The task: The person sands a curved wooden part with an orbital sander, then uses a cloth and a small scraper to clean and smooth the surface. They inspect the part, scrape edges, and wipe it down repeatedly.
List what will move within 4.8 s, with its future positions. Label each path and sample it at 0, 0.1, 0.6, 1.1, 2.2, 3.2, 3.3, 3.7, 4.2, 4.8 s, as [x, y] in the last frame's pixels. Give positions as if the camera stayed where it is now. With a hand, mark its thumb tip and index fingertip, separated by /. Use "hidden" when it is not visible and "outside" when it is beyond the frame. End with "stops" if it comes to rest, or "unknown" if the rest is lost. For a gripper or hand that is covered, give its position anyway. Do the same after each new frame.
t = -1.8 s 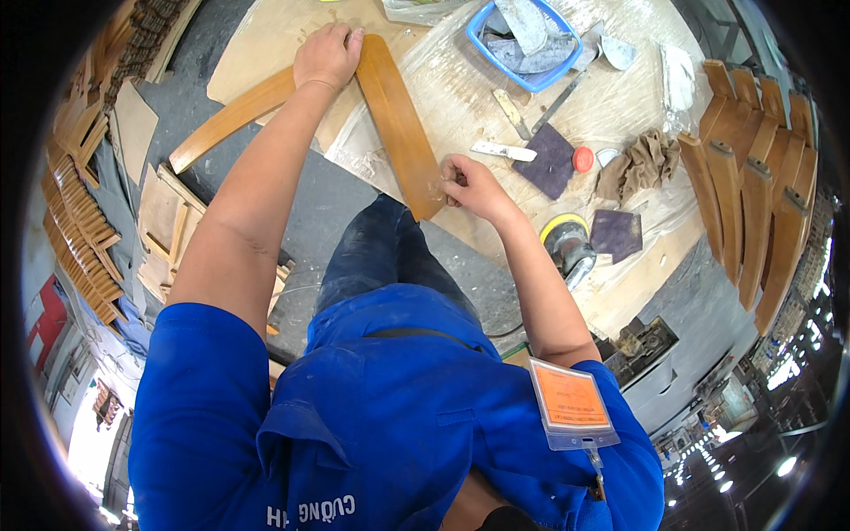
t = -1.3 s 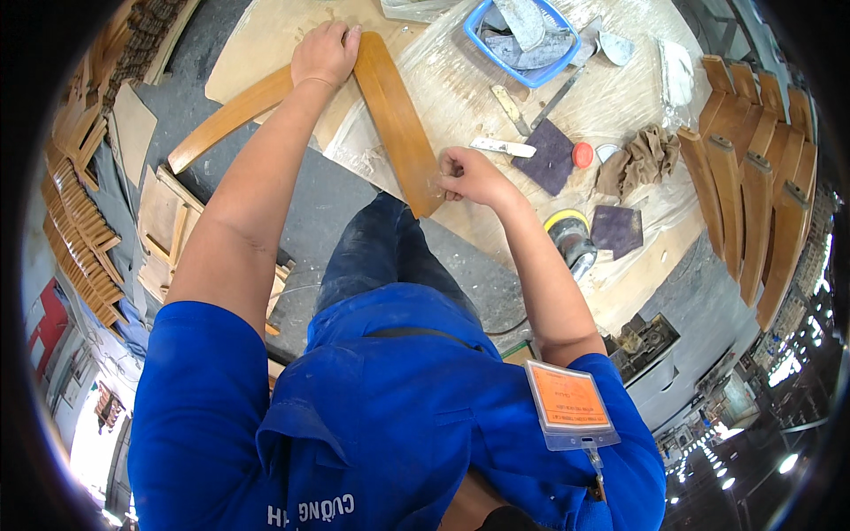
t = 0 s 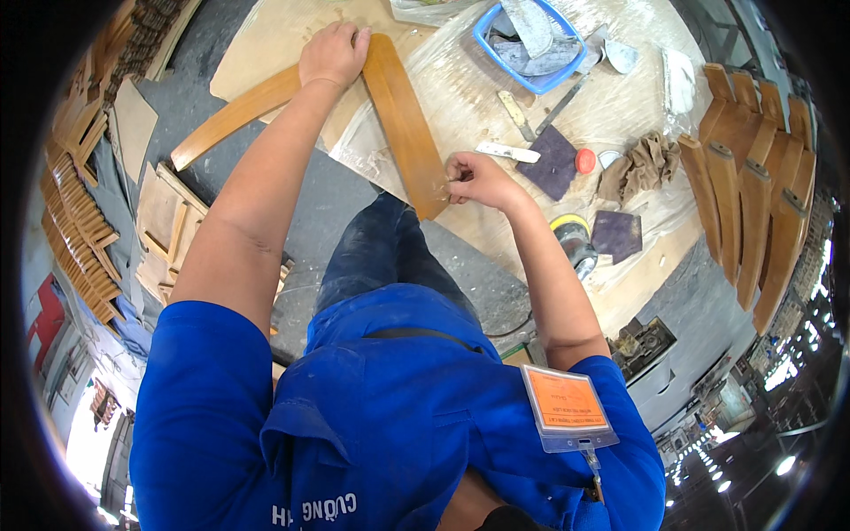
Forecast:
small white glue bottle: hidden hidden hidden hidden hidden [508, 19] [518, 16] [490, 163] [482, 192] [483, 191]
folded half-round gray sandpaper: [529, 24] [529, 24] [529, 24] [529, 24] [513, 14] [581, 27] stops
right hand: [447, 189]/[454, 180] [446, 189]/[452, 180] [446, 188]/[451, 182] [427, 194]/[445, 178] [518, 34]/[547, 13] [502, 30]/[522, 30] [509, 28]/[528, 27] [489, 173]/[495, 161] [486, 199]/[491, 187] [485, 198]/[491, 188]

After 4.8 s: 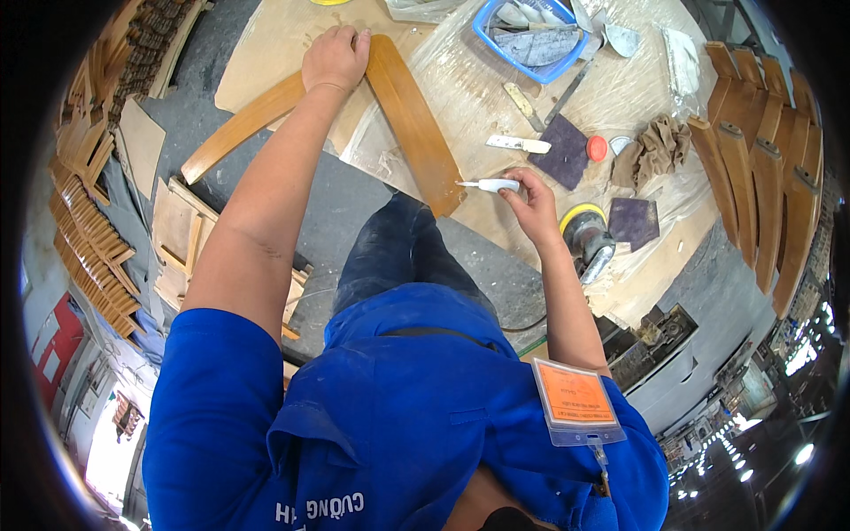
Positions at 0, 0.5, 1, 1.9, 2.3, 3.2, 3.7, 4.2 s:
small white glue bottle: [497, 185] [497, 185] [496, 187] [495, 189] [497, 181] [511, 15] stops
folded half-round gray sandpaper: [582, 13] [582, 13] [582, 13] [582, 13] [582, 13] [568, 7] [514, 87] [450, 188]

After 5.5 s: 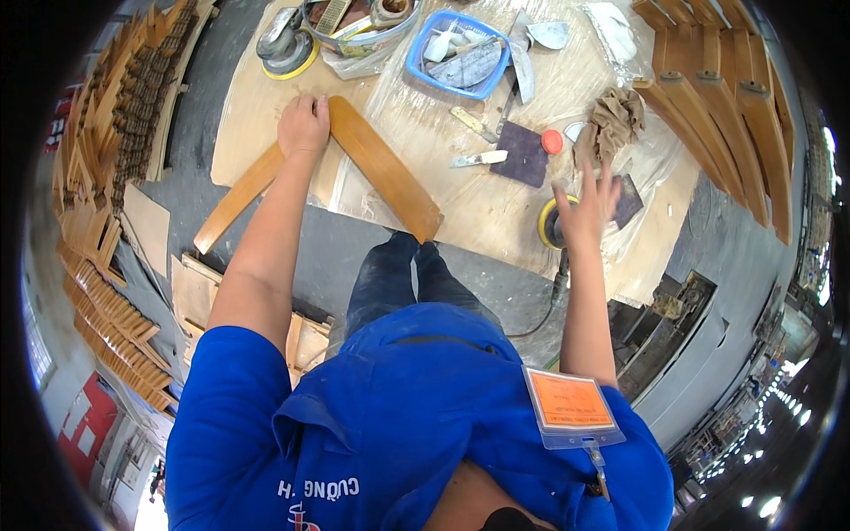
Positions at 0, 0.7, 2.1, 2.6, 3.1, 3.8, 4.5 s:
orbital sander with yellow pad and hose: [555, 223] [432, 242] [408, 242] [403, 227] [411, 221] [400, 186] [423, 256]
left hand: [324, 99]/[314, 107] [349, 103]/[322, 100] [354, 103]/[328, 100] stops
right hand: [557, 191]/[588, 158] [450, 266]/[438, 223] [425, 264]/[413, 222] [424, 253]/[410, 213] [426, 250]/[413, 208] [422, 207]/[403, 170] [436, 284]/[417, 247]

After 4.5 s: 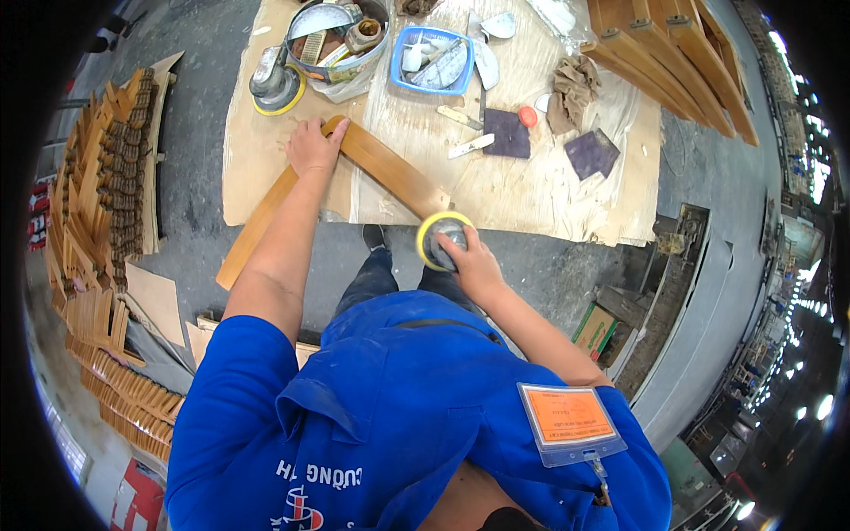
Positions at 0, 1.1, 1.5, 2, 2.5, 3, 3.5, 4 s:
orbital sander with yellow pad and hose: [446, 240] [556, 183] stops
small scraper knife with white handle: [471, 146] [471, 146] [471, 146] [471, 146] [471, 146] [471, 146] [469, 178] [450, 203]
right hand: [462, 266]/[437, 236] [519, 187]/[538, 166] [438, 202]/[448, 199] [445, 203]/[448, 201] [446, 203]/[448, 202] [474, 162]/[473, 157] [478, 187]/[467, 175] [465, 217]/[455, 200]

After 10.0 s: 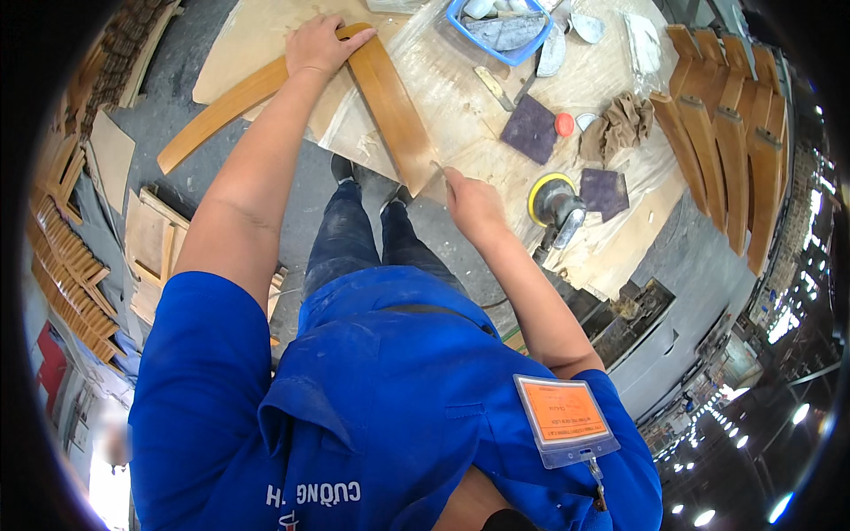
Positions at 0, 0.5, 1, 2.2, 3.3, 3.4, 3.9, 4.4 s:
small white glue bottle: [478, 7] [478, 7] [478, 7] [478, 7] [478, 7] [478, 7] [488, 1] [471, 149]
small scraper knife with white handle: [441, 169] [440, 168] [444, 173] [522, 112] [527, 101] stops
left hand: [373, 34]/[341, 27] [371, 33]/[339, 27] [373, 34]/[339, 28] [368, 38]/[341, 38] [363, 55]/[339, 57] [363, 54]/[339, 56] [357, 44]/[332, 46] [360, 35]/[332, 39]
right hand: [451, 186]/[449, 179] [455, 189]/[450, 180] [451, 190]/[449, 178] [511, 135]/[511, 129] [541, 15]/[547, 19] [531, 18]/[539, 22] [473, 18]/[488, 20] [463, 168]/[476, 160]

